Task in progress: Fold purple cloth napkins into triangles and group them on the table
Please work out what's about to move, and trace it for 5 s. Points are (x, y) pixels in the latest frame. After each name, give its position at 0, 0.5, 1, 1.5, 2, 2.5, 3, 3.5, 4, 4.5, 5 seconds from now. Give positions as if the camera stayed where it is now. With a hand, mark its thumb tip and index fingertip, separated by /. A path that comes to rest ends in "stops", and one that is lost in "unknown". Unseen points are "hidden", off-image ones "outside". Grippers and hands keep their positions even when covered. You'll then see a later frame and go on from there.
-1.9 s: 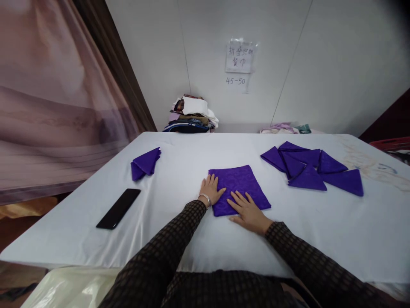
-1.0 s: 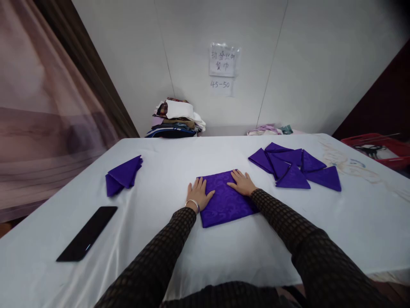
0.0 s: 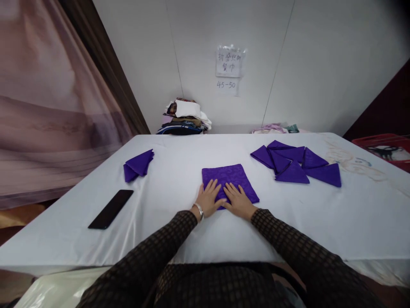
left hand: (224, 197)/(220, 184) (226, 207)/(222, 191) (227, 220)/(224, 199) (210, 218)/(204, 202) (217, 226)/(216, 210) (215, 188)/(212, 178) (214, 175)/(209, 168) (215, 176)/(210, 169) (220, 203)/(217, 190) (221, 203)/(217, 189) (222, 214)/(223, 198)
right hand: (221, 203)/(222, 188) (242, 199)/(243, 186) (243, 212)/(241, 196) (244, 211)/(242, 196) (221, 230)/(217, 209) (221, 229)/(216, 211) (222, 230)/(216, 210) (221, 230)/(216, 209) (220, 229)/(217, 206) (255, 210)/(255, 194) (242, 214)/(241, 197)

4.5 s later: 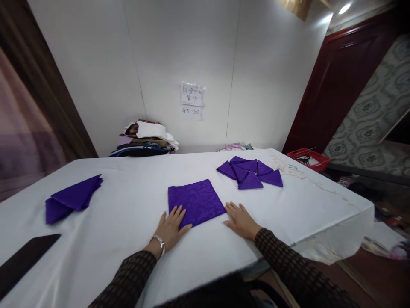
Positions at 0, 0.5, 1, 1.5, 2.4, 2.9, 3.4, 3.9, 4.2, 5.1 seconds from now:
purple cloth napkin: (195, 200) (195, 200) (195, 200) (188, 211) (186, 213) (186, 213) (186, 213) (186, 213) (186, 213) (190, 211)
left hand: (191, 225)/(186, 210) (192, 236)/(193, 218) (184, 227)/(187, 228) (166, 230)/(171, 227) (177, 232)/(177, 220) (178, 232)/(178, 219) (177, 231)/(178, 219) (176, 230)/(178, 218) (177, 230)/(178, 218) (156, 238)/(165, 225)
right hand: (225, 222)/(224, 207) (213, 230)/(211, 212) (213, 229)/(211, 214) (196, 266)/(193, 238) (162, 217)/(159, 209) (173, 196)/(173, 189) (165, 214)/(162, 205) (184, 212)/(183, 200) (203, 196)/(204, 187) (212, 236)/(207, 233)

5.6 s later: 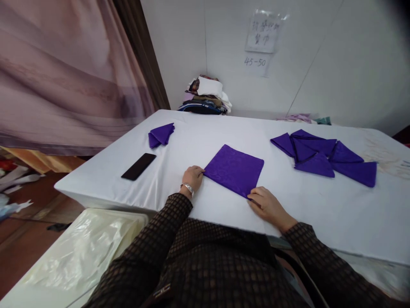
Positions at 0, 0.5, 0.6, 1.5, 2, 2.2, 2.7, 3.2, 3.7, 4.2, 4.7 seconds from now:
purple cloth napkin: (234, 169) (234, 167) (233, 165) (229, 163) (229, 163) (229, 163) (229, 164) (222, 158) stops
left hand: (201, 173)/(205, 172) (208, 167)/(207, 164) (207, 164)/(206, 162) (219, 167)/(214, 158) (219, 168)/(213, 158) (219, 168)/(213, 158) (219, 167)/(214, 158) (220, 163)/(217, 153) (223, 173)/(218, 162) (215, 178)/(217, 175) (215, 178)/(217, 178)
right hand: (250, 201)/(246, 199) (247, 195)/(244, 197) (245, 191)/(242, 192) (223, 171)/(219, 168) (214, 153)/(213, 147) (217, 148)/(217, 142) (243, 152)/(244, 151) (240, 160)/(239, 156) (245, 166)/(246, 158) (257, 163)/(256, 158) (250, 168)/(246, 160)

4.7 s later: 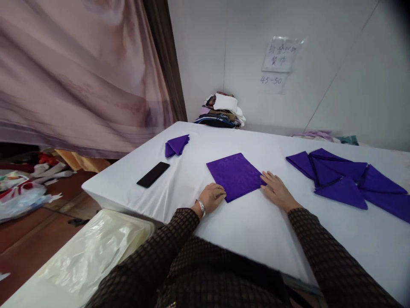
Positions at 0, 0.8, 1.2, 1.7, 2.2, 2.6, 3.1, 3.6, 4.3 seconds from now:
purple cloth napkin: (235, 175) (235, 175) (235, 175) (235, 175) (236, 170) (236, 170) (236, 170) (237, 173) (242, 181)
left hand: (225, 194)/(227, 194) (225, 175)/(225, 174) (263, 181)/(261, 181) (261, 178)/(260, 180) (259, 173)/(258, 177) (259, 174)/(258, 178) (262, 182)/(262, 182) (258, 184)/(261, 187) (232, 205)/(234, 195)

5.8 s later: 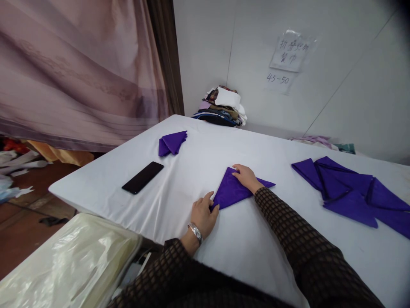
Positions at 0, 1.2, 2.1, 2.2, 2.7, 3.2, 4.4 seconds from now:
purple cloth napkin: (234, 187) (237, 188) (246, 187) stops
left hand: (216, 206)/(215, 193) (213, 205)/(213, 197) (239, 192)/(237, 177) stops
right hand: (233, 173)/(231, 167) (233, 171)/(235, 167) (230, 180)/(230, 168) (230, 192)/(229, 175) (259, 178)/(259, 168) (273, 184)/(267, 180) (252, 191)/(251, 179)

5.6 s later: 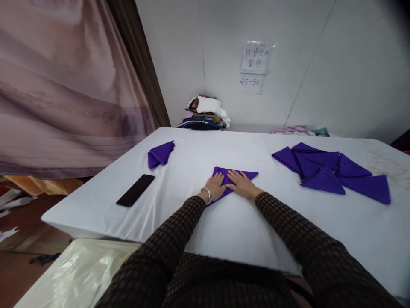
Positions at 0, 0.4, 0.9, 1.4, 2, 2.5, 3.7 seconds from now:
purple cloth napkin: (225, 181) (225, 181) (225, 181) (225, 181) (225, 181) (224, 180) (239, 191)
left hand: (225, 184)/(224, 176) (220, 178)/(221, 172) (213, 176)/(218, 174) (208, 194)/(218, 190) (220, 181)/(222, 176) (214, 177)/(220, 174) (218, 191)/(216, 194)
right hand: (226, 184)/(225, 174) (226, 186)/(226, 174) (227, 187)/(225, 175) (229, 187)/(226, 176) (227, 187)/(226, 175) (221, 199)/(211, 194) (245, 185)/(245, 185)

